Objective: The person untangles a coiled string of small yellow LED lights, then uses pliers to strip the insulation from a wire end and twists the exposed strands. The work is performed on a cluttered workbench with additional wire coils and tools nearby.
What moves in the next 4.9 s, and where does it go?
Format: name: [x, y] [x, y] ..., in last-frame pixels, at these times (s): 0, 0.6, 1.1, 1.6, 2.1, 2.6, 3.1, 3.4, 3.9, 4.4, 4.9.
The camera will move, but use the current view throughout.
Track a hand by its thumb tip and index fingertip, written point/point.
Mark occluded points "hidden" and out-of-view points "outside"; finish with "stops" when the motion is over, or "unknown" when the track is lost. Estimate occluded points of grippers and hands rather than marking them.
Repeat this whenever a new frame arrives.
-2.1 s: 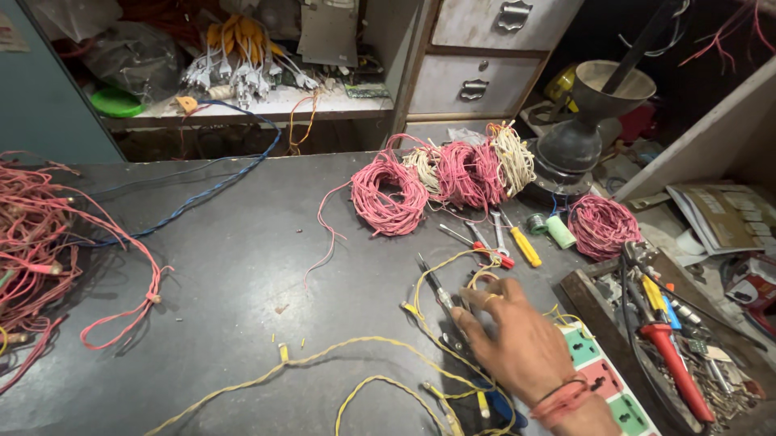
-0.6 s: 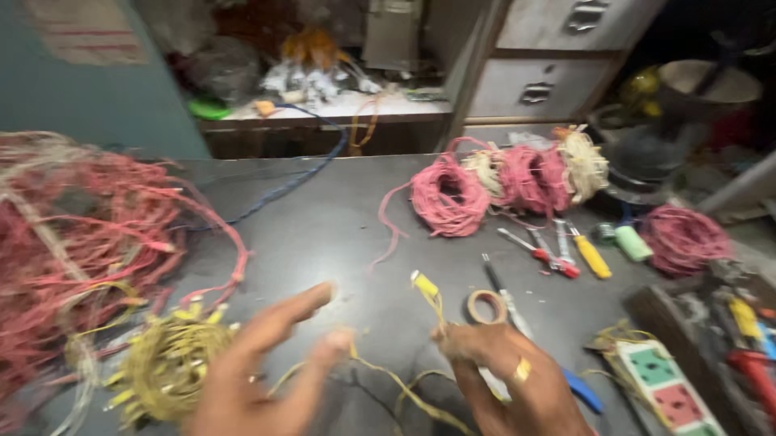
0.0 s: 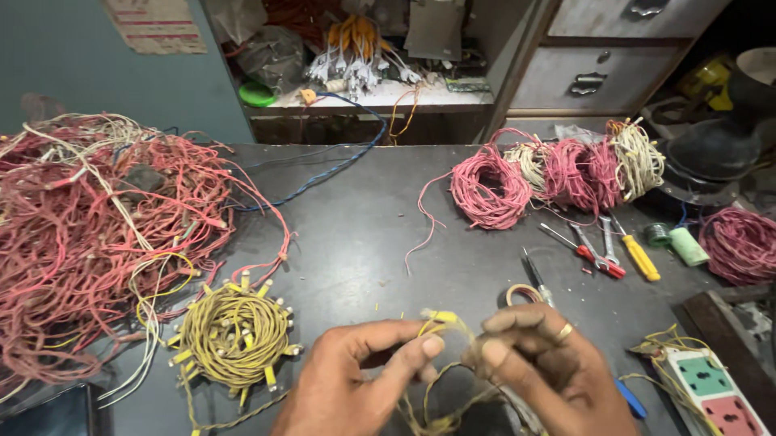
yellow LED string wire end: [446, 322] [468, 341] [470, 338] [483, 326] [484, 324] [486, 325] [489, 324] [488, 325] [487, 330] [495, 326] [499, 332]
left hand: [430, 347]/[439, 342] [451, 340]/[462, 348] [465, 330]/[470, 333] [452, 320]/[460, 305] [462, 334]/[468, 310] [473, 336]/[474, 306] [472, 337]/[469, 322] [473, 333]/[473, 322] [481, 336]/[480, 316] [489, 336]/[487, 326] [499, 345]/[491, 330]
right hand: [497, 353]/[493, 331] [491, 353]/[467, 326] [486, 357]/[471, 327] [526, 314]/[502, 301] [539, 309]/[509, 300] [535, 302]/[507, 299] [535, 304]/[506, 296] [529, 310]/[502, 301] [515, 319]/[488, 312] [526, 316]/[500, 317] [523, 321]/[503, 327]

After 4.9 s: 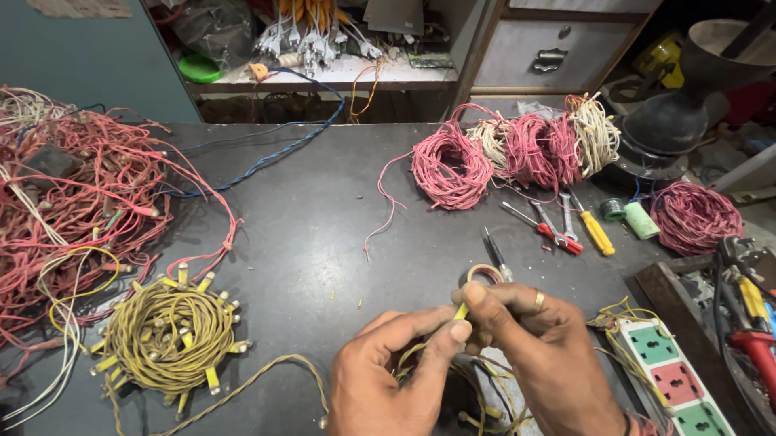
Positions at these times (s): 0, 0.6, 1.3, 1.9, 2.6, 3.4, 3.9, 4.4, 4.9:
yellow LED string wire end: [460, 314] [472, 321] [452, 309] [452, 304] [450, 309] [450, 311] [455, 312] [436, 323] [425, 335]
left hand: [456, 329]/[450, 313] [461, 337]/[460, 323] [441, 324]/[440, 302] [434, 316]/[426, 308] [446, 327]/[442, 301] [449, 319]/[443, 306] [446, 320]/[447, 311] [440, 324]/[430, 320] [429, 342]/[422, 322]
right hand: [481, 302]/[462, 309] [510, 278]/[481, 292] [478, 309]/[458, 302] [481, 300]/[465, 292] [474, 313]/[455, 301] [470, 327]/[462, 309] [482, 311]/[469, 297] [471, 328]/[462, 308] [456, 337]/[456, 318]

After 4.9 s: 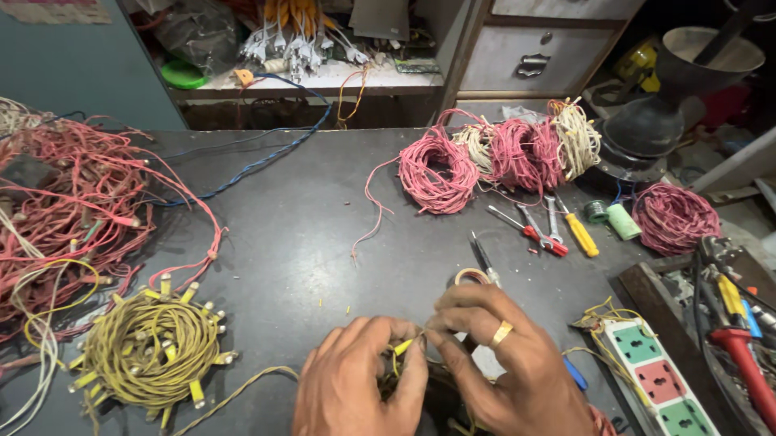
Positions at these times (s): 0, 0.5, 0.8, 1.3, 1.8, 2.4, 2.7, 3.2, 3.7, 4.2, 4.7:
yellow LED string wire end: [412, 340] [410, 333] [412, 336] [428, 331] [409, 326] [408, 325] [403, 326] stops
blue-handled wire stripping pliers: [570, 369] hidden hidden hidden [534, 360] [571, 334] [696, 239] [475, 315] [449, 332] stops
left hand: [417, 348]/[410, 327] [422, 332]/[414, 324] [423, 338]/[419, 327] [436, 331]/[426, 321] [418, 330]/[410, 317] [418, 330]/[409, 314] [416, 326]/[408, 311] stops
right hand: [443, 342]/[443, 323] [454, 330]/[447, 305] [449, 338]/[446, 320] [477, 310]/[473, 299] [519, 380]/[537, 340] [558, 348]/[561, 301] [702, 225]/[644, 212] [479, 338]/[466, 278] [461, 353]/[440, 290] [452, 359]/[439, 299] [453, 358]/[437, 301]

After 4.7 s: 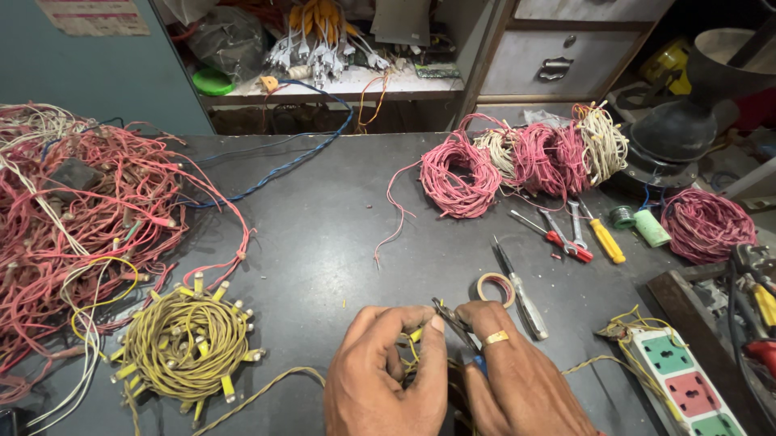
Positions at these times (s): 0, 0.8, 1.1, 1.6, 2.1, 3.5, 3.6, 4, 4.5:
right hand: [477, 364]/[461, 306] [475, 360]/[464, 305] [470, 359]/[468, 320] [474, 360]/[462, 297] [474, 360]/[469, 319] [471, 365]/[464, 305] [470, 366]/[464, 307] [470, 367]/[461, 313] [468, 368]/[460, 315]

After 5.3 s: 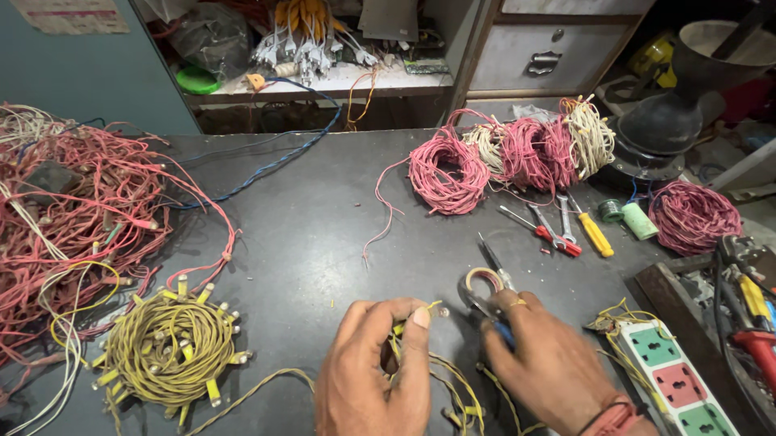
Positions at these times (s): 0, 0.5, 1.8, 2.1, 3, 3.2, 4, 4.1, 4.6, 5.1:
yellow LED string wire end: [407, 323] [416, 328] [432, 333] [433, 334] [428, 329] [429, 330] [420, 325] [416, 325] [405, 321] [396, 314]
blue-handled wire stripping pliers: [495, 322] [483, 327] [483, 327] [483, 327] [483, 327] [483, 327] [486, 325] [485, 325] [488, 321] [506, 292]
left hand: [421, 315]/[419, 305] [428, 327]/[427, 314] [444, 331]/[442, 325] [448, 328]/[447, 324] [438, 326]/[436, 319] [444, 329]/[443, 323] [437, 325]/[428, 313] [434, 322]/[425, 315] [425, 311]/[417, 304] [409, 306]/[405, 296]
right hand: [486, 329]/[498, 295] [466, 336]/[456, 303] [480, 328]/[473, 314] [481, 326]/[473, 315] [480, 332]/[466, 292] [473, 335]/[463, 299] [478, 352]/[491, 311] [476, 364]/[491, 307] [489, 350]/[494, 304] [518, 315]/[496, 289]

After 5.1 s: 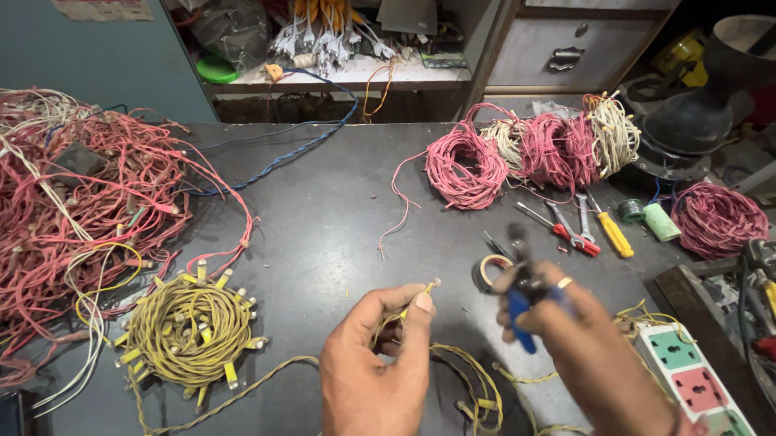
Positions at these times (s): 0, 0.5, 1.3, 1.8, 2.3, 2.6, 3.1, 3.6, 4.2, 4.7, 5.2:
yellow LED string wire end: [412, 306] [414, 308] [419, 316] [421, 319] [422, 318] [420, 313] [428, 318] [448, 329] stops
blue-handled wire stripping pliers: [525, 288] [474, 316] [467, 325] [466, 326] [466, 325] [481, 316] stops
left hand: [426, 299]/[422, 289] [430, 296]/[424, 289] [436, 310]/[431, 296] [439, 312]/[431, 299] [438, 312]/[431, 299] [438, 303]/[429, 292] [441, 316]/[438, 304] [461, 331]/[461, 323] [465, 328]/[465, 315] stops
right hand: [535, 312]/[513, 286] [484, 344]/[469, 279] [476, 352]/[463, 287] [476, 358]/[464, 295] [475, 352]/[463, 294] [497, 344]/[486, 287] [490, 318]/[490, 286] [488, 335]/[479, 314] [495, 330]/[486, 311] [499, 328]/[490, 314] [505, 319]/[490, 315]

